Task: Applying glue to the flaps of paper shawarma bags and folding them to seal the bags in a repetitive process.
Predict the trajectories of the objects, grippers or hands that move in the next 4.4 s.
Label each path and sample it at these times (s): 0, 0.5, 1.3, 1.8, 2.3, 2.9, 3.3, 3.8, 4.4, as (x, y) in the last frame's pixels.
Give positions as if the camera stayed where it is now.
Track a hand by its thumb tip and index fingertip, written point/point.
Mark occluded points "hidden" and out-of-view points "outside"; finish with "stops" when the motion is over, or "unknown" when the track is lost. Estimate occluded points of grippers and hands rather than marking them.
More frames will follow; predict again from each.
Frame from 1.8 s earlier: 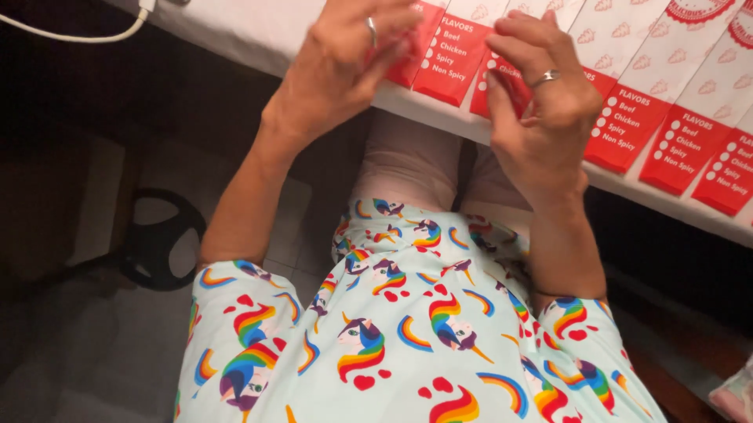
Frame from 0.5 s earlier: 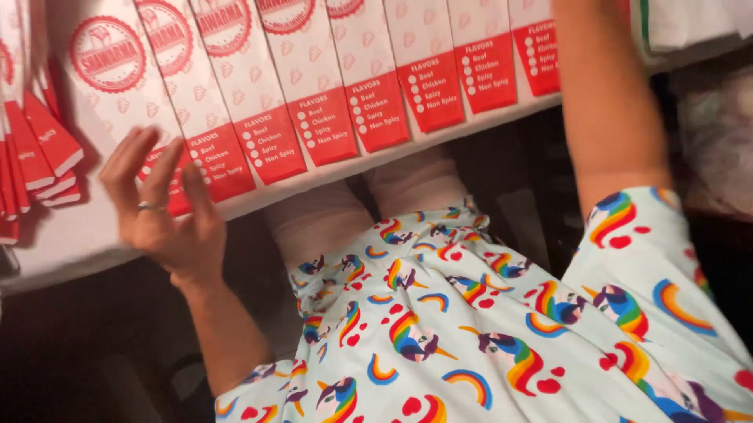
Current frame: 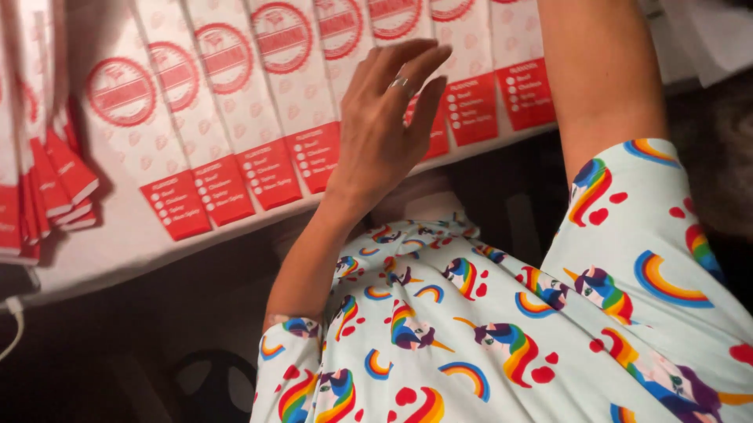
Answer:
yellow glue bottle with blue nozzle: hidden (708, 73) (696, 94) (699, 99) (684, 104) (658, 109) (717, 114) (634, 118) (649, 119)
left hand: (439, 78)/(447, 54) (590, 86)/(587, 87) (575, 123)/(585, 86) (592, 130)/(587, 86) (598, 94)/(592, 84) (582, 86)/(590, 84) (562, 85)/(562, 95) (530, 141)/(537, 107) (542, 130)/(540, 104)

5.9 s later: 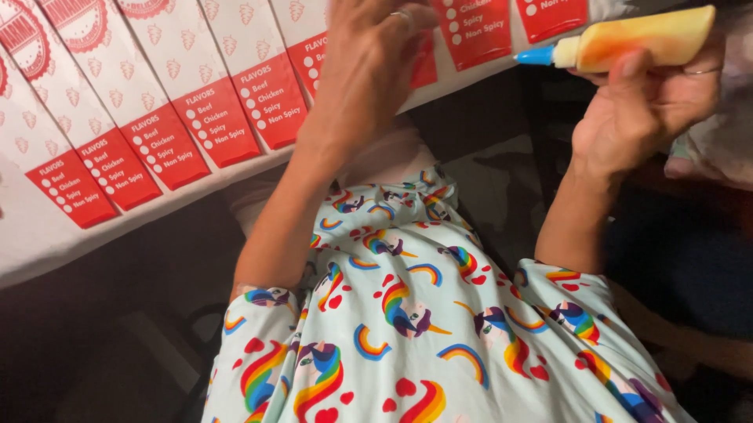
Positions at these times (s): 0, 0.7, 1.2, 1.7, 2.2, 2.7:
yellow glue bottle with blue nozzle: (629, 42) (458, 75) (500, 73) (504, 62) (428, 86) (396, 97)
left hand: (419, 31)/(433, 25) (412, 113)/(392, 70) (400, 73)/(396, 66) (368, 70)/(396, 64) (350, 123)/(339, 90) (354, 130)/(335, 96)
right hand: (627, 52)/(666, 27) (452, 87)/(487, 54) (494, 84)/(532, 68) (503, 67)/(536, 51) (422, 98)/(458, 73) (386, 110)/(421, 80)

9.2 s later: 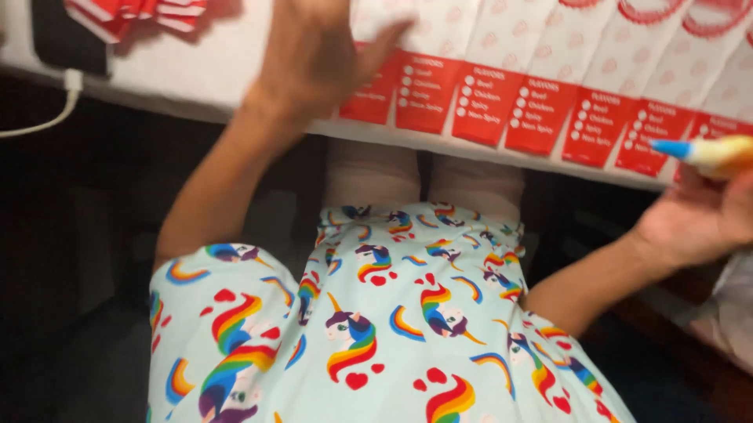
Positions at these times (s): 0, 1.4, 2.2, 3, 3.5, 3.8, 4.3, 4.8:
yellow glue bottle with blue nozzle: (727, 153) (594, 151) (621, 160) (527, 134) (572, 145) (525, 134) (543, 133) (458, 116)
left hand: (420, 56)/(401, 4) (519, 151)/(539, 128) (508, 126)/(540, 129) (460, 137)/(472, 118) (485, 116)/(476, 112) (471, 100)/(475, 112) (424, 105)/(419, 102) (413, 131)/(416, 106)
right hand: (748, 171)/(744, 153) (583, 156)/(620, 149) (618, 163)/(645, 173) (518, 142)/(557, 125) (560, 147)/(596, 145) (521, 141)/(554, 129) (536, 137)/(571, 141) (449, 127)/(486, 103)

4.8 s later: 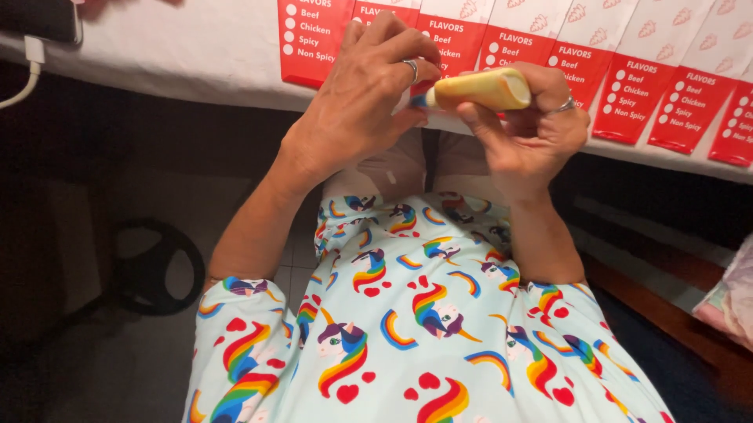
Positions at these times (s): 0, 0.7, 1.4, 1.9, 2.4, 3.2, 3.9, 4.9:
yellow glue bottle with blue nozzle: (476, 90) (478, 94) (441, 81) (444, 76) (396, 76) (348, 62) (365, 59) hidden
left hand: (423, 110)/(428, 81) (414, 64)/(433, 74) (372, 89)/(365, 67) (373, 92)/(364, 67) (350, 60)/(364, 63) (288, 92)/(283, 48) (292, 75)/(281, 45) (267, 36)/(292, 19)
right hand: (466, 103)/(509, 75) (470, 104)/(511, 82) (436, 93)/(479, 65) (440, 86)/(483, 65) (393, 89)/(430, 57) (344, 76)/(373, 44) (365, 69)/(399, 45) unknown

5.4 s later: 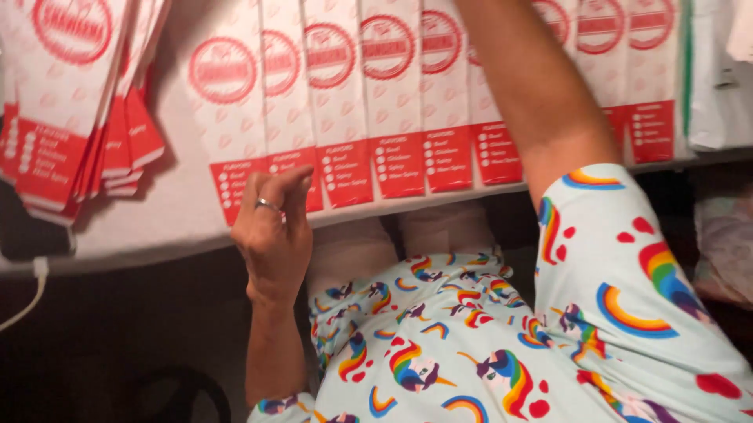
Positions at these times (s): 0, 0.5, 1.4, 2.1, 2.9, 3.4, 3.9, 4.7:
left hand: (299, 179)/(305, 168) (419, 192)/(399, 198) (663, 199)/(662, 183) (642, 158)/(640, 162) (651, 150)/(650, 142) (658, 152)/(647, 146) (609, 167)/(635, 156) (594, 164)/(592, 170)

